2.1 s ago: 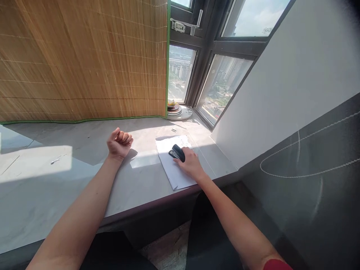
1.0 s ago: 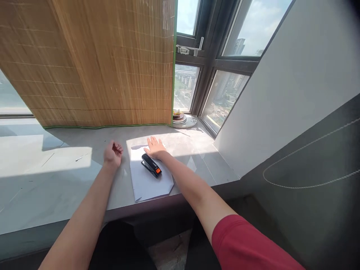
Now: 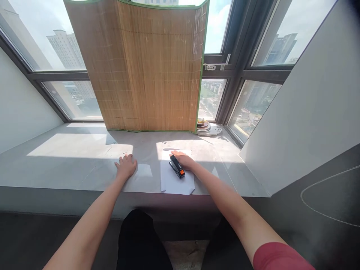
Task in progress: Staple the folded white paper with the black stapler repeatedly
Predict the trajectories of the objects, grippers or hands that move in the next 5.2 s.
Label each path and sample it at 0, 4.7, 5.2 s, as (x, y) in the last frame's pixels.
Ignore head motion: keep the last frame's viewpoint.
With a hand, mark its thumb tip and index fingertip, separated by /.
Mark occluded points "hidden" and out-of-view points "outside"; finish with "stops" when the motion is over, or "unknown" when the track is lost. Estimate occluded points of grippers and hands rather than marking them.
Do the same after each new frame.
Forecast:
black stapler with orange button: (177, 167) (186, 167) (183, 165)
left hand: (134, 159)/(132, 156) (145, 169)/(148, 166) (174, 178)/(174, 173)
right hand: (172, 162)/(168, 159) (191, 170)/(193, 164) (187, 168)/(184, 165)

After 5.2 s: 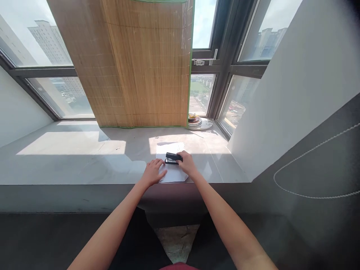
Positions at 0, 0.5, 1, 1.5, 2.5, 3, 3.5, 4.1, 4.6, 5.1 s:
black stapler with orange button: (173, 158) (176, 159) (174, 160) (149, 160) (175, 160) stops
small metal staple strips: hidden hidden hidden hidden (141, 165) (147, 159) (170, 148) (191, 138) stops
left hand: (165, 170)/(166, 166) (167, 169)/(166, 159) (167, 169)/(162, 157) (135, 158)/(143, 152) (137, 159)/(145, 153) (137, 158)/(143, 155) (142, 157)/(144, 157) (153, 143)/(152, 142) (154, 144)/(156, 143) (153, 146)/(156, 146)
right hand: (177, 161)/(175, 157) (185, 157)/(184, 160) (180, 158)/(180, 155) (157, 161)/(151, 159) (149, 162)/(148, 162) (149, 157)/(149, 158) (191, 138)/(190, 140) (191, 151)/(191, 148) stops

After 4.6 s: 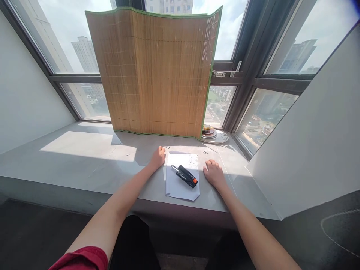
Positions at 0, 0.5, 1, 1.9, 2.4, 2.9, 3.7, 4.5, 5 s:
black stapler with orange button: (187, 176) (187, 176) (187, 176) (187, 176) (187, 176) (187, 176) (187, 176) (186, 174) (208, 172)
left hand: (165, 154)/(167, 153) (163, 156)/(166, 155) (155, 167)/(158, 165) (158, 166)/(161, 166) (169, 164)/(173, 162) (174, 167)/(178, 167) (173, 170)/(172, 161) (177, 176)/(180, 165) (177, 172)/(179, 170)
right hand: (205, 166)/(205, 163) (205, 166)/(205, 164) (206, 166)/(206, 164) (206, 166)/(205, 164) (205, 166)/(205, 165) (206, 166)/(205, 165) (206, 165)/(204, 166) (184, 176)/(184, 168) (212, 172)/(208, 165)

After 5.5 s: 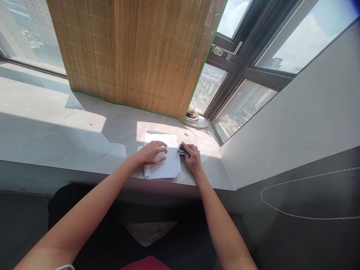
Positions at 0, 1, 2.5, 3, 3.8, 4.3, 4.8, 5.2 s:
black stapler with orange button: (183, 150) (182, 150) (181, 145) (176, 148) (182, 155) (182, 155) (182, 155) (133, 145)
folded white paper: (163, 156) (163, 156) (163, 156) (163, 156) (183, 161) (165, 156) (132, 154) (132, 153)
left hand: (165, 158)/(167, 156) (169, 163)/(179, 158) (126, 136)/(126, 130) (123, 135)/(123, 131) (123, 135)/(123, 131) (115, 136)/(120, 131) (100, 136)/(101, 130) (98, 134)/(100, 130)
right hand: (184, 152)/(181, 143) (185, 151)/(179, 144) (180, 148)/(182, 145) (177, 152)/(178, 150) (182, 139)/(182, 133) (165, 136)/(164, 129) (135, 130)/(137, 122) (133, 141)/(131, 143)

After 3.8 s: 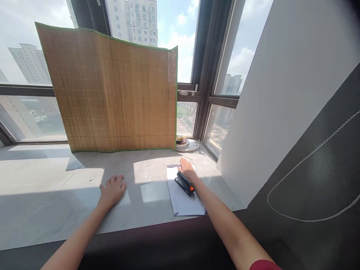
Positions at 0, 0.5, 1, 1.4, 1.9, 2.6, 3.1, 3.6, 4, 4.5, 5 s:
black stapler with orange button: (184, 183) (184, 183) (184, 183) (134, 188) (162, 185) (160, 183) (164, 185) stops
folded white paper: (184, 191) (167, 190) (134, 199) (134, 198) (163, 194) stops
left hand: (123, 181)/(122, 177) (116, 184)/(120, 178) (101, 189)/(101, 183) (99, 188)/(101, 183) (105, 189)/(110, 187) (148, 194)/(149, 186) (150, 197)/(149, 188) (149, 198)/(149, 187) (147, 193)/(147, 184) unknown
right hand: (179, 167)/(177, 161) (163, 169)/(161, 163) (134, 172)/(135, 164) (133, 184)/(132, 187) (161, 182)/(160, 185) (164, 194)/(162, 183) (173, 186)/(171, 183) (175, 182)/(176, 191) (175, 182)/(178, 191) stops

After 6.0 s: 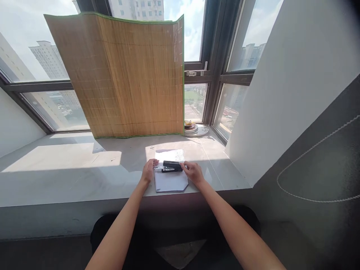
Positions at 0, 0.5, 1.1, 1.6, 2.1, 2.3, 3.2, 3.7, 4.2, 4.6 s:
black stapler with orange button: (172, 167) (171, 166) (152, 168) (169, 168) (171, 170) (171, 170) (171, 170) (171, 170) (172, 169) (173, 167)
small metal staple strips: hidden hidden (138, 171) (137, 171) (137, 169) (137, 169) (190, 146) stops
left hand: (153, 160)/(157, 161) (139, 163)/(144, 158) (136, 164)/(142, 158) (136, 164)/(141, 158) (133, 164)/(140, 157) (133, 164)/(139, 158) (147, 156)/(145, 153) (149, 154)/(147, 154) (155, 160)/(155, 156) (160, 162)/(161, 162)
right hand: (181, 164)/(183, 170) (171, 168)/(168, 164) (158, 171)/(153, 169) (166, 168)/(166, 164) (138, 172)/(136, 173) (138, 170)/(136, 170) (194, 154)/(193, 155) (193, 155)/(192, 157) (173, 176)/(171, 165) (176, 170)/(171, 163)

